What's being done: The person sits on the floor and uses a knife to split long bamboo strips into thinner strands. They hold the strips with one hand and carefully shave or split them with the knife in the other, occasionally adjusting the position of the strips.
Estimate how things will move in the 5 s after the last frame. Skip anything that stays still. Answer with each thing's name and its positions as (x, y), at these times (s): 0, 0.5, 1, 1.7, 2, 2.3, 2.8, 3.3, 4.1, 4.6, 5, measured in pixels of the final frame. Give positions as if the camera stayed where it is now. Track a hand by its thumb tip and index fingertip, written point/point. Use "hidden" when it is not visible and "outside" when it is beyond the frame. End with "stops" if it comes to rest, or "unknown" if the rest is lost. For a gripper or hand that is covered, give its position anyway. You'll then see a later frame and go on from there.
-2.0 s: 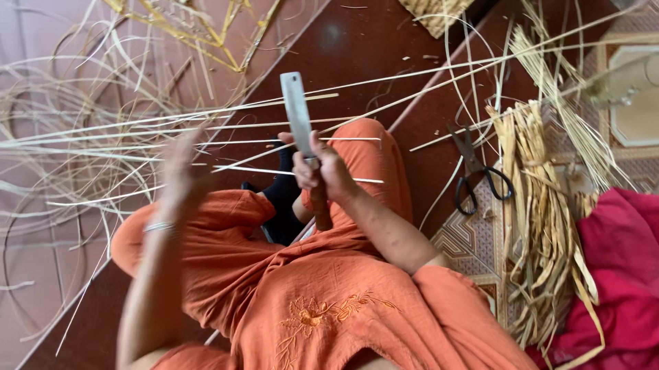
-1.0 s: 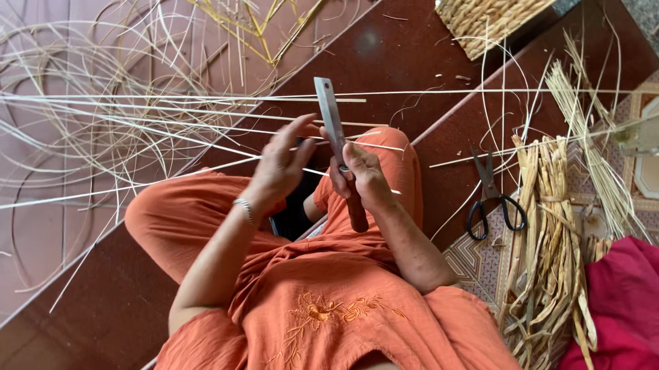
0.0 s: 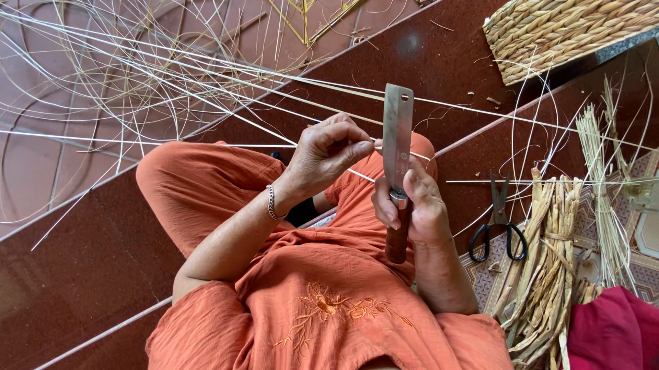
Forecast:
cleaver knife with wooden handle: (396, 164) (398, 167) (397, 170) (397, 171) (397, 171) (397, 172) (396, 171) (396, 173) (395, 170) (400, 180) (399, 178)
long bamboo strip: (247, 146) (252, 146) (254, 145) (255, 143) (255, 142) (256, 138) (259, 143) (260, 141) (260, 149) (263, 143) (263, 133)
left hand: (370, 150)/(368, 144) (372, 154)/(369, 151) (376, 157)/(369, 153) (377, 157)/(371, 155) (377, 158)/(367, 154) (377, 158)/(363, 154) (377, 159)/(364, 156) (375, 161)/(362, 158) (375, 160)/(366, 157) (379, 170)/(366, 165) (380, 168)/(365, 164)
right hand: (415, 171)/(380, 144) (416, 175)/(379, 147) (414, 181)/(383, 157) (413, 178)/(380, 157) (414, 178)/(382, 158) (414, 178)/(381, 159) (412, 177)/(381, 159) (414, 174)/(379, 157) (410, 177)/(386, 161) (418, 187)/(382, 163) (419, 185)/(382, 161)

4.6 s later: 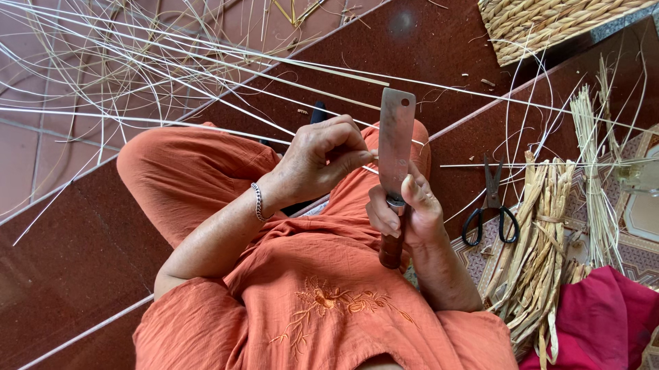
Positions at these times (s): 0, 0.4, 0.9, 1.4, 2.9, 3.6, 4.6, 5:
right hand: (413, 177)/(375, 152) (414, 175)/(375, 150) (415, 179)/(378, 153) (415, 181)/(381, 156) (428, 177)/(382, 149) (422, 170)/(376, 155) (423, 168)/(381, 152) (423, 164)/(378, 158)

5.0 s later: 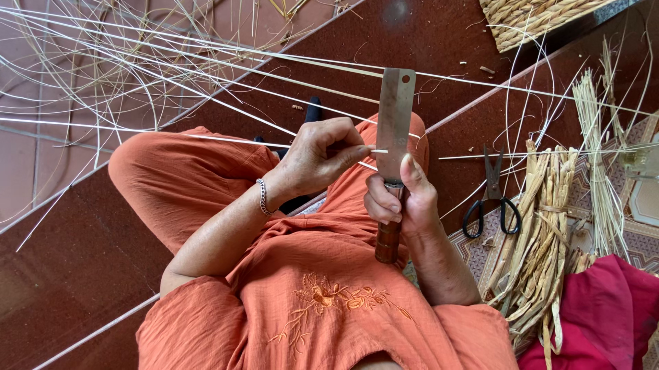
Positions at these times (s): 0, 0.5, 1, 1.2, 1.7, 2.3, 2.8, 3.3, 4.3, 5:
cleaver knife with wooden handle: (391, 157) (389, 155) (392, 147) (381, 140) (391, 135) (422, 132) (511, 224) (494, 166) (443, 65) (375, 142)
long bamboo strip: (247, 142) (249, 144) (249, 131) (247, 134) (245, 132) (237, 139) (359, 286) (369, 263) (336, 150) (356, 142)
left hand: (368, 153)/(356, 152) (369, 154)/(356, 152) (378, 159)/(353, 147) (385, 160)/(352, 149) (344, 142)/(342, 146) (332, 143)/(336, 127) (349, 262)/(358, 261) (359, 262)/(358, 238) (326, 158)/(325, 151) (345, 147)/(332, 138)
right hand: (416, 157)/(370, 152) (411, 159)/(373, 152) (415, 152)/(380, 147) (403, 155)/(371, 149) (420, 133)/(374, 143) (446, 130)/(397, 135) (521, 240)/(450, 269) (509, 186)/(444, 199) (468, 52)/(429, 58) (399, 154)/(357, 141)

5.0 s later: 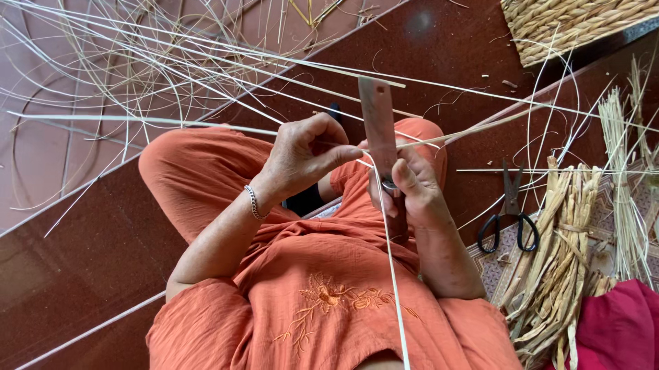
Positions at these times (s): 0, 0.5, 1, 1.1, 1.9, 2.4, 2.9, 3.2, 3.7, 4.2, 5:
cleaver knife with wooden handle: (384, 152) (404, 115) (406, 90) (408, 87) (371, 123) (371, 300) (457, 297) (487, 156) (471, 103) (483, 91) (374, 125)
long bamboo strip: (366, 151) (344, 131) (326, 116) (326, 114) (359, 114) (346, 315) (365, 253) (354, 182) (350, 151) (332, 127) (357, 121)
left hand: (355, 156)/(343, 146) (331, 134)/(329, 131) (322, 119)/(318, 119) (319, 117)/(315, 117) (350, 115)/(344, 113) (299, 304)/(298, 285) (318, 223)/(311, 203) (326, 170)/(318, 166) (340, 147)/(326, 146) (325, 127)/(316, 130) (344, 125)/(327, 127)
right hand: (407, 165)/(367, 150) (423, 109)/(386, 108) (420, 77)/(392, 82) (422, 74)/(396, 79) (392, 115)/(356, 116) (391, 303)/(348, 303) (473, 280)/(429, 274) (505, 175)/(451, 172) (500, 106)/(456, 98) (508, 87)/(473, 77) (392, 124)/(363, 129)

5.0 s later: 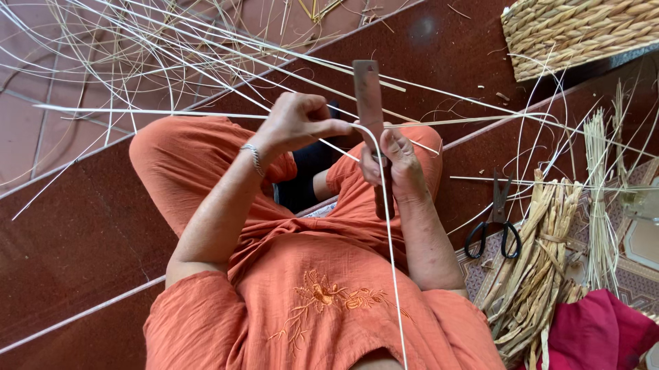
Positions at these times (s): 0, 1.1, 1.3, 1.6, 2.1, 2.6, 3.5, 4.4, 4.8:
cleaver knife with wooden handle: (374, 132) (349, 122) (349, 122) (345, 115) (347, 104) (353, 103) (368, 141) (362, 353) (454, 190)
long bamboo strip: (355, 125) (338, 108) (341, 109) (334, 106) (311, 100) (301, 103) (355, 133) (321, 291) (329, 216)
left hand: (341, 127)/(323, 127) (335, 109)/(319, 111) (336, 109)/(321, 111) (325, 108)/(312, 109) (303, 101)/(287, 104) (296, 102)/(280, 103) (349, 134)/(320, 131) (277, 269)/(269, 235) (289, 210)/(261, 211)
right hand: (392, 133)/(362, 134) (363, 110)/(337, 117) (363, 111)/(337, 117) (360, 108)/(336, 109) (356, 92)/(336, 93) (361, 85)/(344, 87) (392, 142)/(358, 157) (422, 313)/(382, 288) (467, 213)/(419, 178)

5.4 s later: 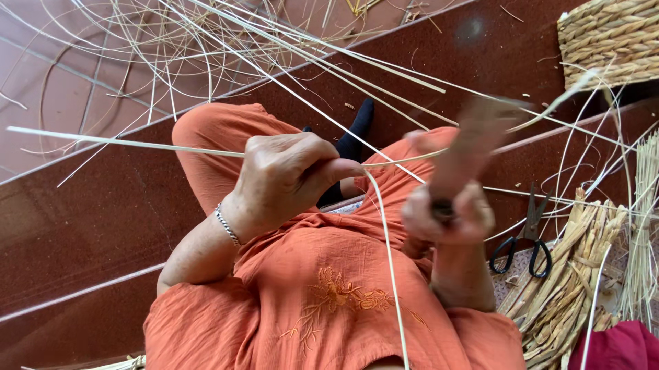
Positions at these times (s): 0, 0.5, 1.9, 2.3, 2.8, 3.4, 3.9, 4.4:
cleaver knife with wooden handle: (458, 170) (401, 167) (387, 113) (403, 94) (401, 95) (380, 102) (385, 98) (389, 93)
long bamboo strip: (364, 168) (370, 164) (361, 108) (345, 93) (345, 82) (367, 89) (368, 88) (349, 88)
left hand: (355, 171)/(329, 164) (341, 165)/(315, 145) (333, 108)/(314, 107) (309, 90)/(297, 97) (339, 82)/(321, 87) (363, 87)/(337, 91) (349, 87)/(331, 89) (338, 90)/(320, 94)
right hand: (473, 183)/(413, 140) (426, 189)/(386, 166) (406, 118)/(367, 111) (421, 87)/(387, 81) (415, 84)/(379, 78) (396, 89)/(362, 87) (399, 92)/(371, 88) (398, 81)/(378, 82)

